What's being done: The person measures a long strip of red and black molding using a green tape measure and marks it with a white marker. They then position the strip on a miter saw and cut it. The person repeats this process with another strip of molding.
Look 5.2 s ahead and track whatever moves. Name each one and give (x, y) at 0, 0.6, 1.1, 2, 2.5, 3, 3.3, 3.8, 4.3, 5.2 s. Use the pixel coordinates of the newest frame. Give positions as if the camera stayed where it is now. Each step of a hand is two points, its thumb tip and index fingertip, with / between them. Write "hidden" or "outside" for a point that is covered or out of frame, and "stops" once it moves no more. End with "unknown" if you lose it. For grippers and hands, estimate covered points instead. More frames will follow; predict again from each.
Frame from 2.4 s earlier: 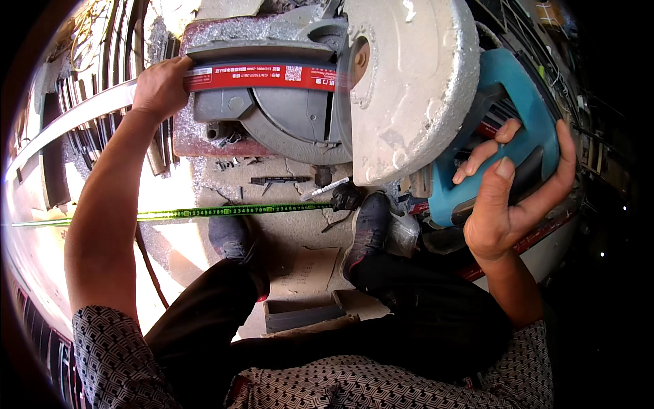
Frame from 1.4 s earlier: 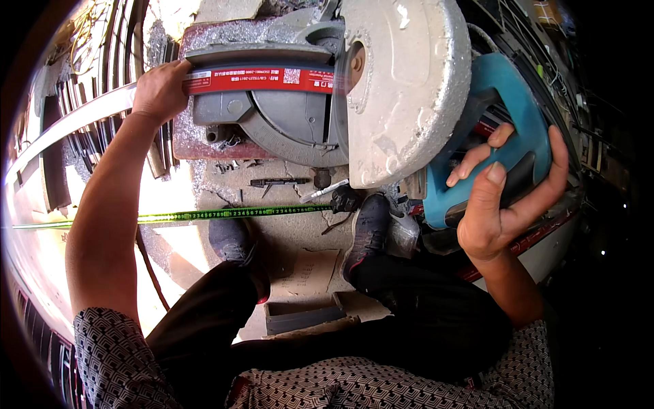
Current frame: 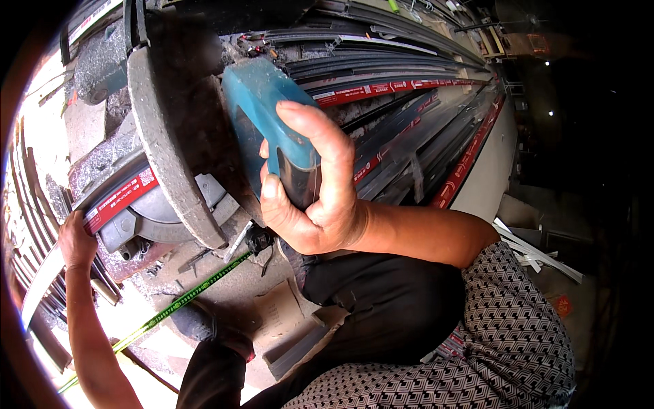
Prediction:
miter saw head with teal handle: (209, 128) (211, 134) (211, 140) (224, 155) (120, 122) (192, 33) (169, 39) (164, 48) outside (142, 27)
red and black molding strip: (63, 251) (62, 251) (61, 252) (64, 248) (64, 252) (41, 272) (29, 285) (26, 267) (26, 257) (26, 257)
left hand: (80, 227)/(81, 213) (81, 226)/(81, 214) (80, 226)/(80, 213) (82, 224)/(84, 212) (92, 224)/(93, 203) (60, 238)/(59, 234) (43, 252)/(37, 244) (41, 253)/(20, 238) (110, 359)/(97, 343) (161, 380)/(153, 373)
right hand: (268, 187)/(285, 111) (269, 190)/(287, 133) (271, 200)/(285, 148) (275, 219)/(294, 166) (285, 13)/outside outside outside unknown

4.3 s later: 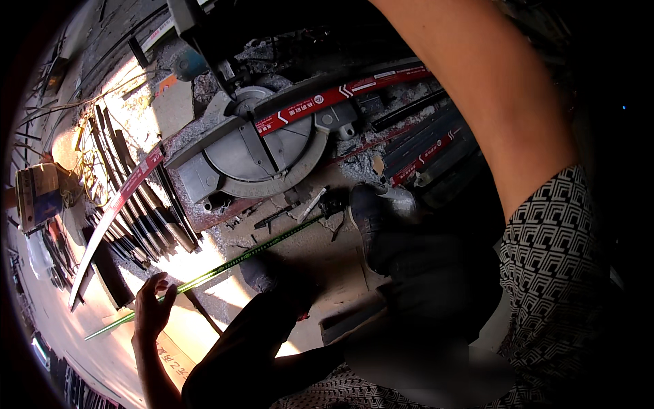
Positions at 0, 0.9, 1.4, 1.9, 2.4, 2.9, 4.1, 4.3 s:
miter saw head with teal handle: (220, 15) (211, 42) stops
left hand: (172, 288)/(164, 275) (209, 304)/(204, 299) (201, 305)/(198, 303) (195, 307)/(194, 304) (199, 304)/(198, 300) (202, 306)/(195, 284) (203, 304)/(198, 295) (207, 303)/(202, 292)
right hand: outside (372, 181)/(372, 171) (379, 187)/(384, 172) (386, 187)/(398, 183) (389, 173)/(390, 175) stops

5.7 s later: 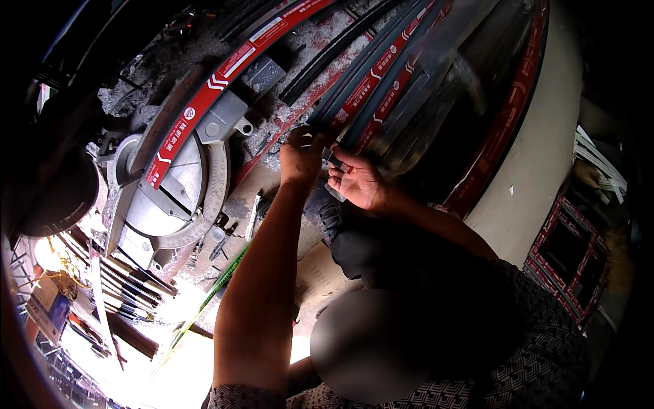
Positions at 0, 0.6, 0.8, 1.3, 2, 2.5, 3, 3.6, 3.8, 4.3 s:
red and black molding strip: (376, 70) (377, 67) (363, 64) (351, 87) (347, 108) (337, 105) (293, 150) (240, 184) (230, 193) (200, 207)
left hand: (325, 134)/(311, 129) (324, 133)/(312, 132) (307, 129)/(295, 127) (282, 173)/(271, 166) (260, 235)/(261, 232) (298, 228)/(266, 199) (233, 274)/(223, 272) (155, 335)/(151, 331) (160, 313)/(154, 310) (157, 290)/(145, 284)
right hand: (338, 151)/(338, 150) (338, 150)/(335, 148) (334, 152)/(331, 150) (323, 157)/(322, 162) (332, 107)/(321, 113) (302, 128)/(300, 135) (314, 91)/(315, 102) (309, 76)/(304, 85) (291, 93)/(285, 97) (253, 109)/(240, 117)

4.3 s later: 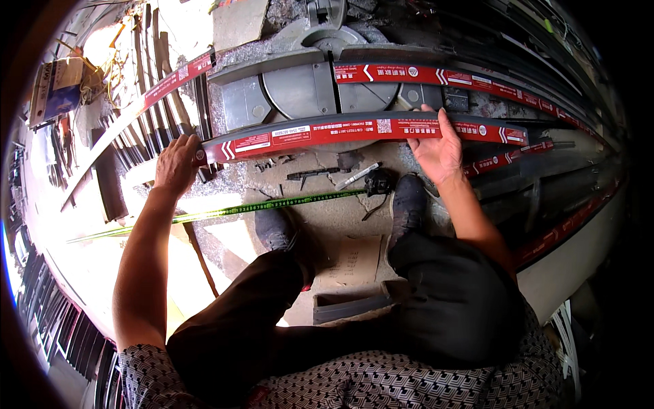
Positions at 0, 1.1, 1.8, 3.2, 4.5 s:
red and black molding strip: (322, 130) (316, 127) (319, 124) (305, 116) (305, 116)
green tape measure: (225, 212) (225, 212) (225, 212) (224, 214) (237, 216)
left hand: (199, 160)/(196, 143) (185, 158)/(181, 141) (190, 158)/(186, 138) (229, 219)/(227, 201) (224, 220)/(219, 223)
right hand: (444, 112)/(427, 106) (430, 120)/(423, 120) (434, 120)/(426, 126) (381, 202)/(379, 181) (390, 198)/(388, 184)

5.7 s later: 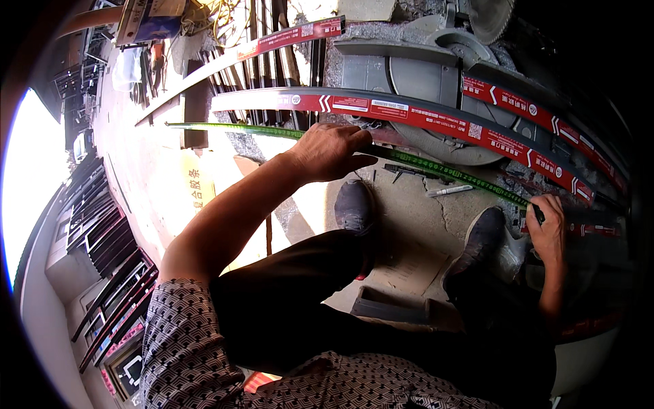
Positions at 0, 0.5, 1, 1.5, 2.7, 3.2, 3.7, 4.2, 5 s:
green tape measure: (373, 150) (365, 147) (387, 120) (387, 113) (416, 120) (444, 125) (474, 129) stops
left hand: (370, 160)/(362, 147) (398, 159)/(393, 149) (386, 133)/(390, 104) (371, 119)/(368, 99) (364, 117)/(365, 94) (359, 114)/(364, 90) (361, 113)/(370, 91) (354, 111)/(355, 88) (350, 109)/(354, 91)
right hand: (531, 207)/(532, 200) (527, 199)/(528, 189) (552, 188)/(554, 182) (564, 181)/(566, 178) (554, 175)/(556, 170) (567, 183)/(569, 180) (587, 195)/(590, 191) (590, 195)/(593, 190) (593, 193)/(594, 187)

